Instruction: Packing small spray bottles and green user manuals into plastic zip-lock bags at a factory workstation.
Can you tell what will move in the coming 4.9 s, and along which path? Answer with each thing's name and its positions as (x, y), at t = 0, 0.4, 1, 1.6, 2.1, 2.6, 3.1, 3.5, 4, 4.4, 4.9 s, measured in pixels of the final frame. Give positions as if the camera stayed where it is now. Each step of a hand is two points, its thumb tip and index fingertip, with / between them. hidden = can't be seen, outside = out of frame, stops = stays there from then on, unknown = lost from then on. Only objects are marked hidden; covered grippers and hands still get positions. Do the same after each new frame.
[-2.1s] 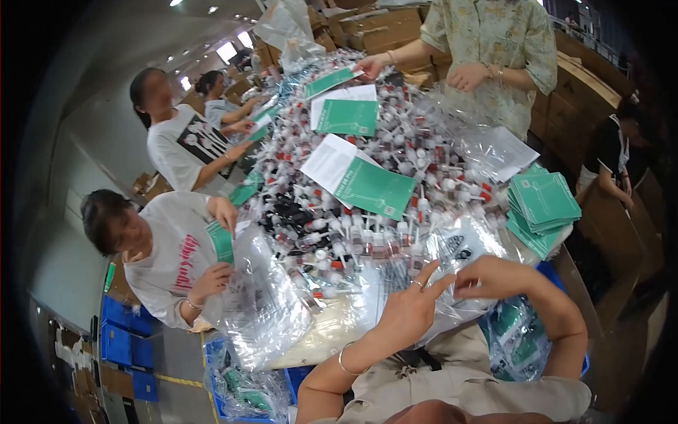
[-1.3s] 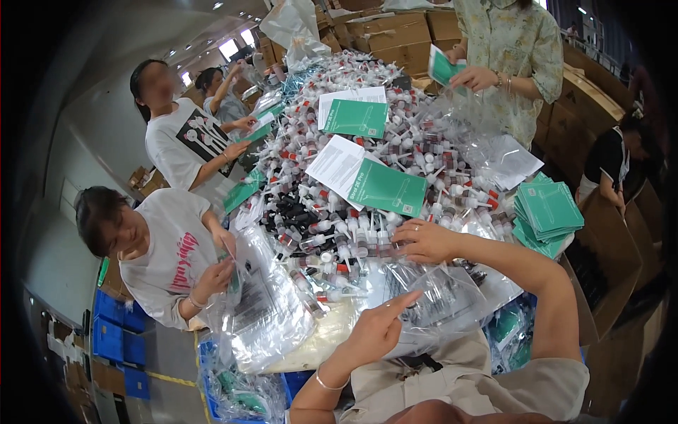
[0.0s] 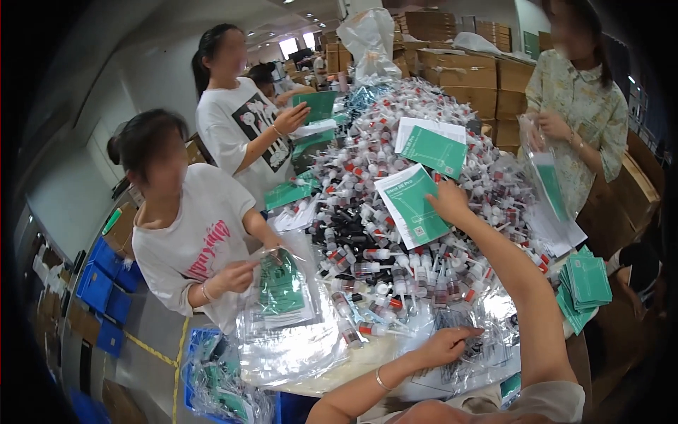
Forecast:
clear zip-lock bag: (456, 348) (456, 347) (448, 354) (470, 366) (477, 339) (485, 340) (499, 345) (465, 358) (446, 355) (446, 353) (441, 352)
green manual with white sheet: (415, 206) (436, 204) (503, 327) (517, 325) (563, 385) (576, 349) (525, 360) (450, 356) stops
left hand: (460, 343)/(480, 332) (459, 338)/(479, 333) (463, 308)/(470, 306) (480, 327)/(477, 314) (488, 343)/(506, 316) (507, 369)/(530, 335) (517, 369)/(540, 332) (522, 376)/(544, 339) (465, 361)/(471, 327) (469, 359)/(476, 327) (469, 354)/(474, 322)
right hand: (428, 197)/(441, 188) (443, 196)/(445, 191) (501, 301)/(496, 296) (520, 327)/(514, 318) (579, 355)/(574, 340) (579, 344)/(573, 341) (532, 348)/(526, 344) (467, 347)/(462, 338) (476, 322)/(468, 310) (434, 306)/(424, 299) (485, 359)/(477, 351)

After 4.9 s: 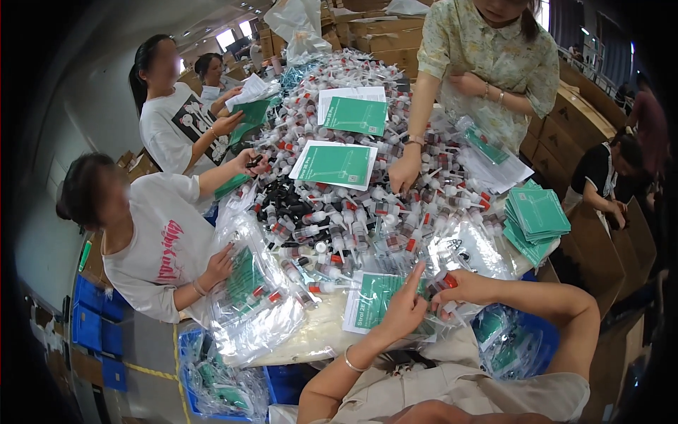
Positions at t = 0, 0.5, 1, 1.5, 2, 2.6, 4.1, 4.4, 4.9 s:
bunch of small red-and-white bottles: (439, 283) (393, 291) (394, 293) (392, 295) (391, 297) (393, 295) (391, 296) (386, 293) (394, 305)
small metal wrench: hidden hidden hidden hidden hidden hidden hidden (461, 235) (434, 284)
left hand: (422, 299)/(419, 267) (429, 303)/(434, 258) (430, 307)/(434, 273) (429, 305)/(436, 275) (430, 308)/(436, 279) (432, 310)/(438, 279) (431, 307)/(437, 276) (424, 298)/(426, 266) (461, 304)/(462, 261)
right hand: (436, 302)/(428, 295) (403, 301)/(397, 295) (380, 252)/(379, 243) (381, 236)/(378, 223) (400, 183)/(408, 180) (378, 198)/(380, 185) (414, 165)/(418, 160) (465, 242)/(465, 239) (445, 293)/(436, 288)

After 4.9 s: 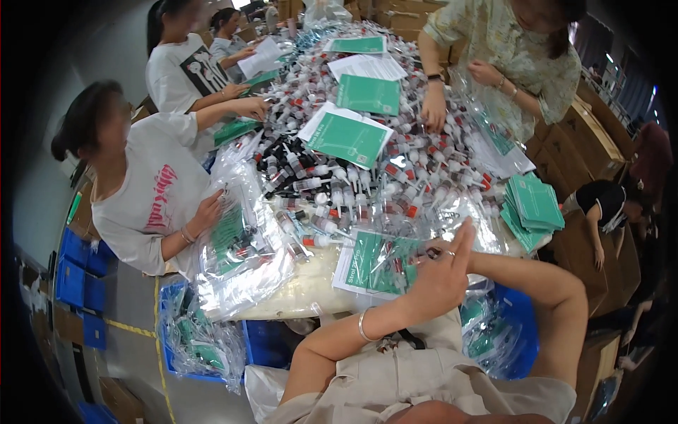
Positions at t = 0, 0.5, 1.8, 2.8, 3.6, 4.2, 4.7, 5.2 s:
green manual with white sheet: (379, 264) (376, 260) (387, 254) (388, 258) (388, 258) (391, 256) (381, 258) (386, 258)
bunch of small red-and-white bottles: (392, 263) (380, 254) (397, 249) (397, 253) (396, 252) (397, 250) (392, 251) hidden
bunch of small black parts: hidden hidden hidden hidden (297, 147) (296, 160) (333, 174) (399, 201)
left hand: (457, 272)/(465, 227) (429, 254)/(423, 215) (436, 263)/(439, 234) (437, 268)/(446, 252) (437, 267)/(440, 259) (438, 265)/(439, 259) (440, 264)/(443, 258) (421, 247)/(424, 215)
right hand: (439, 264)/(431, 257) (445, 254)/(439, 252) (315, 206)/(297, 200) (284, 157)/(283, 153) (301, 172)/(299, 165) (300, 168)/(298, 161) (296, 173)/(298, 168) (403, 212)/(402, 208)

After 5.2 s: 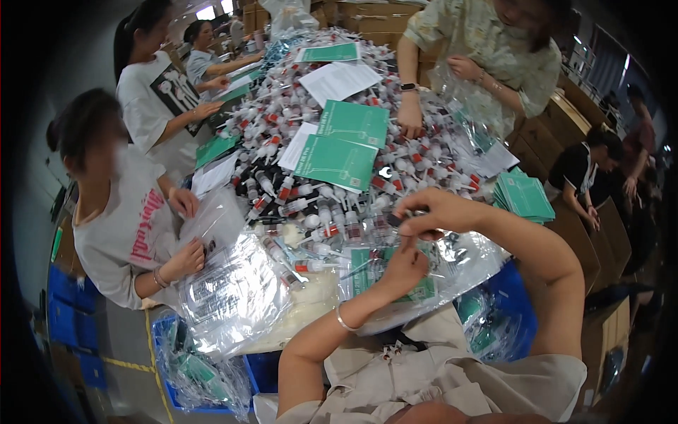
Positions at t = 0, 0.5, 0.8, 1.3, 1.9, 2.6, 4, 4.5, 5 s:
clear zip-lock bag: (392, 270) (422, 266) (462, 254) (572, 320) (519, 362) (476, 334) (502, 330) stops
green manual with white sheet: (383, 275) (405, 287) (434, 274) (557, 331) (503, 365) (469, 337) hidden hidden hidden
bunch of small black parts: (396, 219) (424, 233) (422, 282) hidden hidden hidden hidden hidden hidden
clear zip-lock bag: hidden hidden hidden hidden (452, 261) (452, 261) (434, 259) (421, 262) (428, 262)
left hand: (419, 260)/(419, 226) (420, 243)/(429, 190) (402, 221)/(410, 154) (572, 283)/(593, 229) (492, 285)/(506, 278) (421, 280)/(424, 268) (459, 258)/(451, 246) (432, 264)/(431, 261) (417, 256)/(417, 251)
right hand: (403, 232)/(400, 226) (429, 263)/(423, 247) (480, 255)/(477, 243) (582, 298)/(583, 289) (545, 347)/(544, 346) (481, 360)/(482, 354) (464, 255)/(461, 259) (436, 258)/(438, 268) (436, 263)/(442, 275)

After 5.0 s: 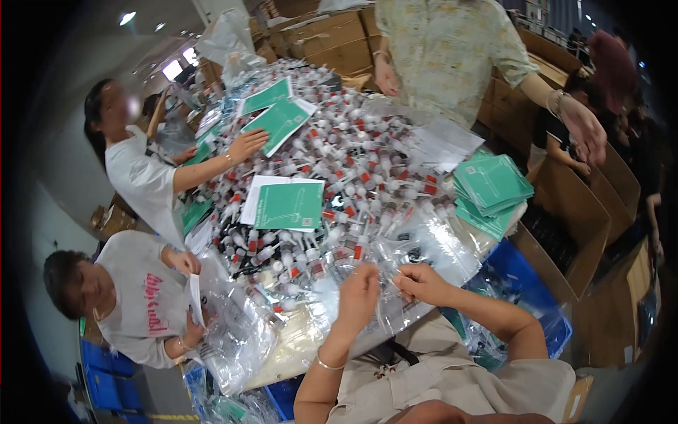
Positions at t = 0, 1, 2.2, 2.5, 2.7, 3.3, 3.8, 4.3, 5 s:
clear zip-lock bag: (387, 281) (357, 282) (394, 260) (390, 262) (390, 266) (396, 269) (411, 273) (413, 273) (428, 276)
green manual with white sheet: (285, 205) (286, 205) (473, 225) (466, 227) (467, 264) (424, 269) (437, 273) stops
left hand: (375, 277)/(374, 273) (363, 295)/(358, 270) (407, 277)/(409, 237) (417, 278)/(414, 238) (420, 280)/(417, 236) (438, 287)/(435, 237) (452, 290)/(452, 241) (458, 293)/(456, 242) (471, 303)/(462, 250)
right hand: (394, 281)/(404, 291) (313, 192)/(318, 193) (499, 196)/(503, 209) (503, 202)/(500, 215) (491, 238)/(492, 252) (459, 240)/(464, 254) (468, 247)/(474, 259) (472, 248)/(473, 260) (483, 232)/(477, 243)

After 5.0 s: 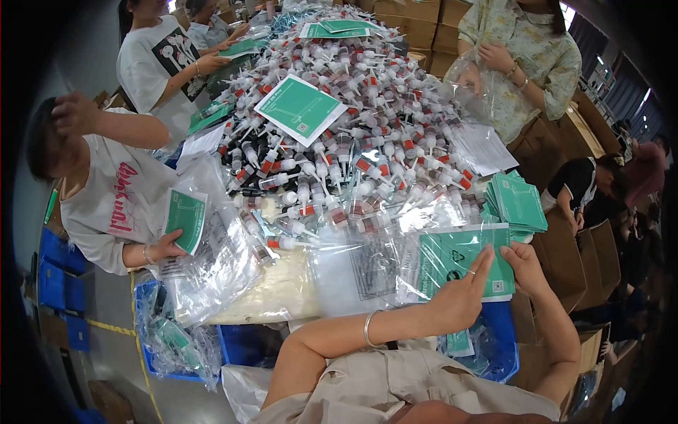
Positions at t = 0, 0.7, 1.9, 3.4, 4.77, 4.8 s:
clear zip-lock bag: (445, 263) (422, 293) (370, 287) (354, 261) (362, 262) (361, 261)
green manual with white sheet: (461, 264) (435, 300) (381, 289) (344, 274) (365, 263) (365, 263)
bunch of small red-and-white bottles: hidden hidden (367, 217) (342, 252) (347, 262) (347, 262)
left hand: (473, 303)/(485, 251) (463, 289)/(473, 241) (408, 289)/(423, 264) (394, 268)/(408, 244) (376, 273)/(381, 251) (376, 273)/(382, 251)
right hand: (503, 243)/(494, 251) (480, 266)/(473, 275) (376, 237)/(370, 229) (364, 272)/(349, 259) (366, 140)/(358, 137) (355, 143)/(348, 141)

